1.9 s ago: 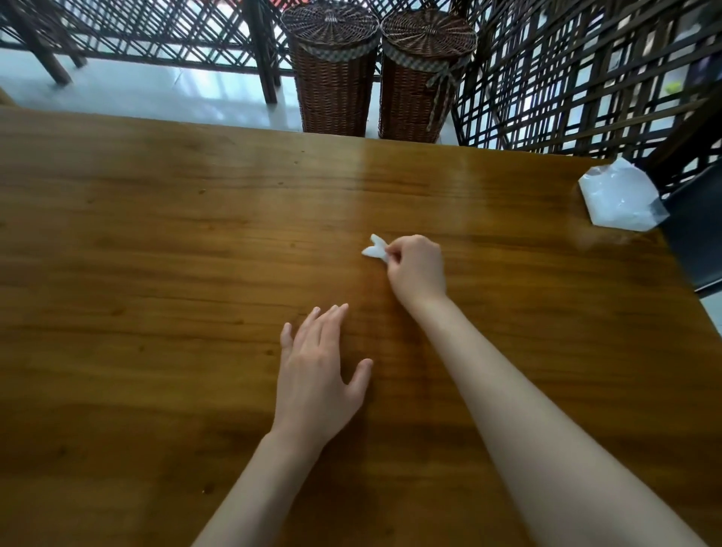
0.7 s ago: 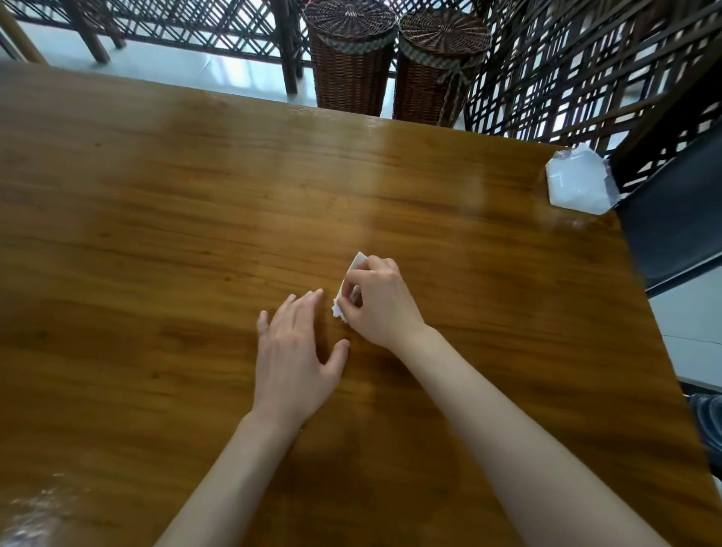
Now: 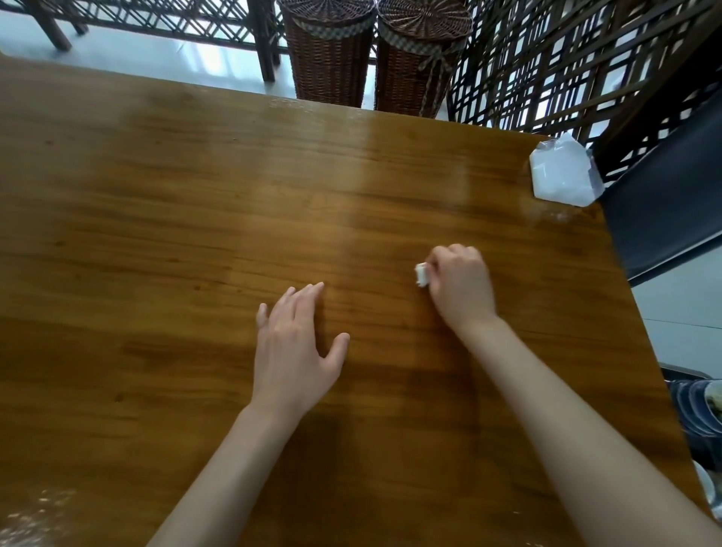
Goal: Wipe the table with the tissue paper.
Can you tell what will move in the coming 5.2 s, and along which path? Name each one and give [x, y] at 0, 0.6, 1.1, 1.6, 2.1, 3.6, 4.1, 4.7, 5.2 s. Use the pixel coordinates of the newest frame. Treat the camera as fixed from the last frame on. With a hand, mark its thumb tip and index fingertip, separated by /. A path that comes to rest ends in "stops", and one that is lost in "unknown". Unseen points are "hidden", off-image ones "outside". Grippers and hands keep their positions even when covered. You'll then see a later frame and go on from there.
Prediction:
white tissue paper: [422, 274] [391, 303] [377, 338] [581, 343] [391, 365] [485, 409] [570, 444] [264, 434] [404, 472]
left hand: [346, 330]/[320, 281] [356, 333]/[338, 285] [377, 344]/[366, 298] [406, 386]/[393, 329] [362, 387]/[354, 336] [345, 415]/[345, 358] [305, 444]/[309, 385] [216, 471]/[223, 407] [184, 468]/[189, 402]
right hand: [431, 258]/[431, 262] [397, 290]/[396, 290] [384, 326]/[377, 319] [593, 342]/[593, 335] [404, 353]/[399, 350] [496, 404]/[492, 400] [589, 454]/[587, 444] [277, 429]/[279, 408] [412, 478]/[411, 456]

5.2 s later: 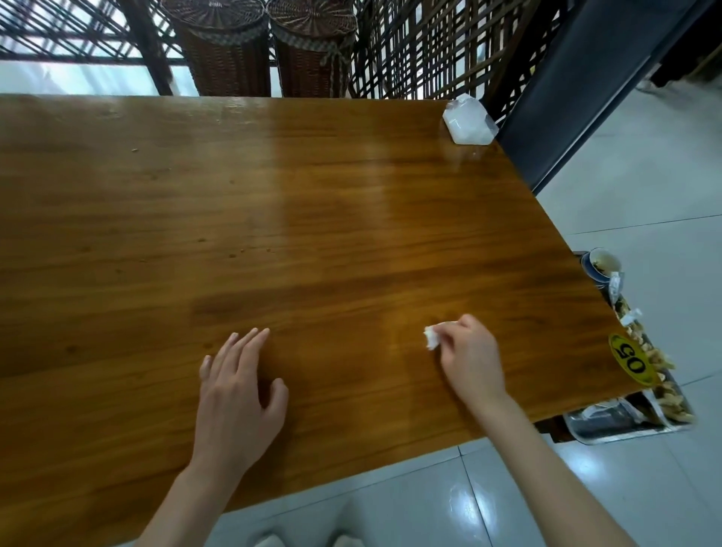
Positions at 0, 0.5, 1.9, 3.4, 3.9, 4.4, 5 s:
white tissue paper: [432, 336] [537, 329] [449, 339] [379, 351] [333, 355] [294, 333] [152, 387]
left hand: [279, 381]/[267, 333] [271, 375]/[252, 332] [348, 367]/[337, 320] [295, 362]/[278, 318] [226, 378]/[203, 336] [151, 383]/[130, 339] [75, 384]/[55, 337]
right hand: [439, 335]/[433, 325] [550, 329]/[545, 327] [452, 334]/[449, 321] [382, 343]/[384, 337] [335, 355]/[337, 351] [302, 327]/[299, 320] [148, 378]/[149, 379]

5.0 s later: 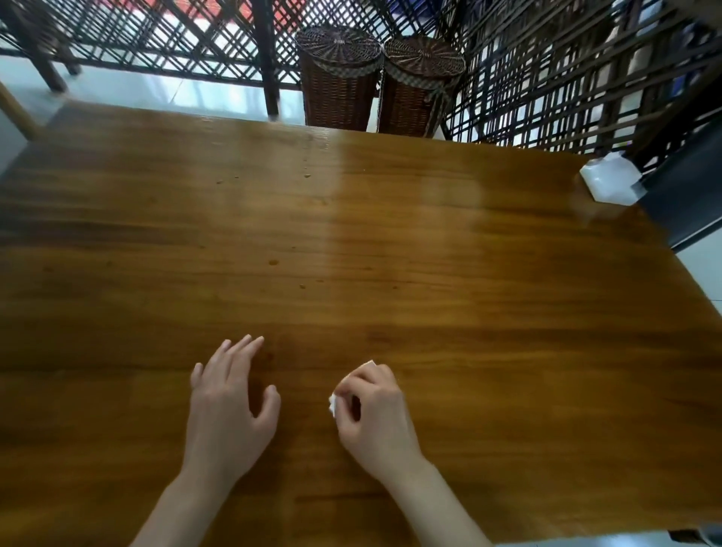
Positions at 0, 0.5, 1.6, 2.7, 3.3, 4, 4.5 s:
white tissue paper: [334, 403] [359, 380] [423, 281] [351, 263] [256, 272] [280, 244] [404, 217]
left hand: [273, 387]/[261, 340] [283, 358]/[273, 313] [305, 309]/[292, 272] [286, 291]/[270, 256] [240, 290]/[227, 255] [243, 261]/[235, 227] [264, 252]/[254, 221]
right hand: [332, 394]/[331, 394] [359, 389]/[344, 371] [421, 281]/[423, 271] [357, 259]/[352, 255] [267, 268]/[260, 271] [284, 241]/[280, 237] [407, 213]/[408, 213]

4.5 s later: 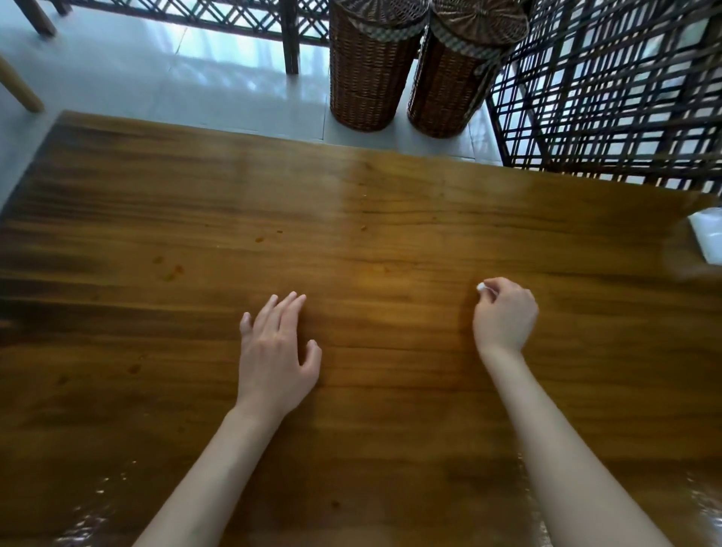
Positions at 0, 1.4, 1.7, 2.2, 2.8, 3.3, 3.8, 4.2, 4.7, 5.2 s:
white tissue paper: [482, 288] [319, 231] [413, 215] [339, 202] [463, 183] [311, 186] [452, 175] [376, 176] [219, 247] [263, 200]
left hand: [316, 340]/[304, 297] [304, 289]/[292, 248] [301, 286]/[289, 246] [303, 282]/[287, 245] [305, 284]/[285, 247] [307, 284]/[285, 247] [291, 296]/[267, 258] [247, 306]/[220, 270] [168, 310]/[142, 270] [110, 319]/[88, 277]
right hand: [488, 286]/[487, 281] [327, 225]/[319, 222] [423, 214]/[414, 211] [356, 199]/[344, 204] [471, 180]/[471, 176] [319, 177]/[309, 179] [460, 172]/[460, 166] [379, 172]/[379, 169] [219, 240]/[214, 235] [267, 199]/[266, 193]

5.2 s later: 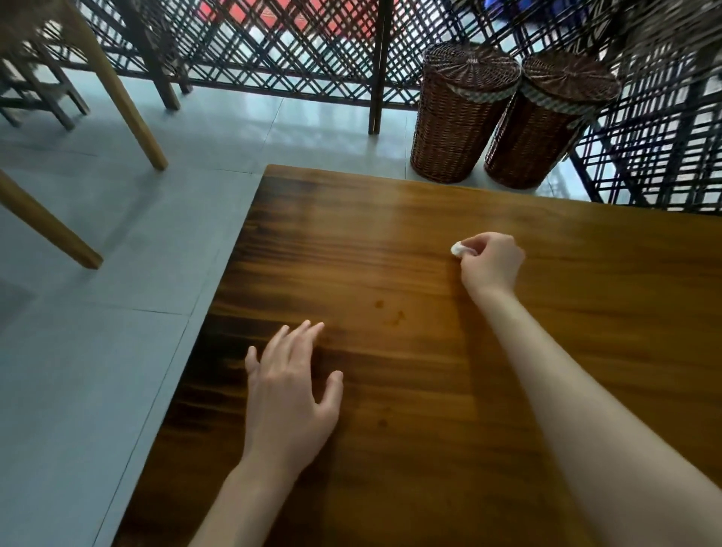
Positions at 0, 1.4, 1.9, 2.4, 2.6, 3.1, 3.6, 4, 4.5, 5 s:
white tissue paper: [460, 249] [408, 236] [372, 266] [354, 338] [443, 241] [475, 213] [359, 258] [315, 328] [289, 432] [361, 435]
left hand: [343, 369]/[323, 324] [320, 339]/[306, 296] [301, 320]/[291, 279] [319, 311]/[311, 274] [333, 301]/[326, 263] [329, 300]/[321, 264] [297, 329]/[290, 298] [274, 394]/[270, 350] [251, 467]/[257, 413] [259, 514]/[267, 449]
right hand: [467, 248]/[462, 243] [415, 235]/[407, 229] [379, 260]/[369, 259] [362, 327]/[346, 327] [453, 242]/[440, 234] [479, 207]/[478, 206] [366, 251]/[355, 248] [319, 320]/[309, 317] [292, 419]/[284, 410] [381, 435]/[361, 424]

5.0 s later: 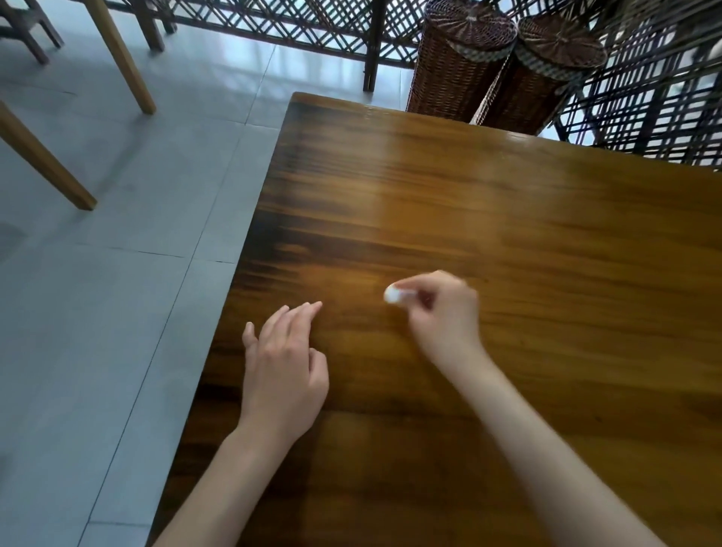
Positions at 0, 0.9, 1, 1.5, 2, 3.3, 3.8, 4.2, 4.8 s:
white tissue paper: [394, 294] [376, 314] [367, 339] [525, 310] [425, 348] [381, 441] [255, 421] [255, 456] [348, 410]
left hand: [317, 347]/[321, 303] [321, 369]/[319, 328] [322, 375]/[319, 333] [334, 382]/[330, 337] [323, 396]/[317, 348] [231, 402]/[253, 350] [199, 438]/[228, 384] [209, 444]/[236, 392] [269, 420]/[289, 374]
right hand: [409, 294]/[394, 286] [384, 304]/[372, 300] [373, 328]/[361, 323] [535, 310]/[527, 305] [436, 346]/[429, 339] [385, 464]/[378, 446] [259, 434]/[254, 432] [264, 461]/[256, 459] [351, 425]/[349, 426]

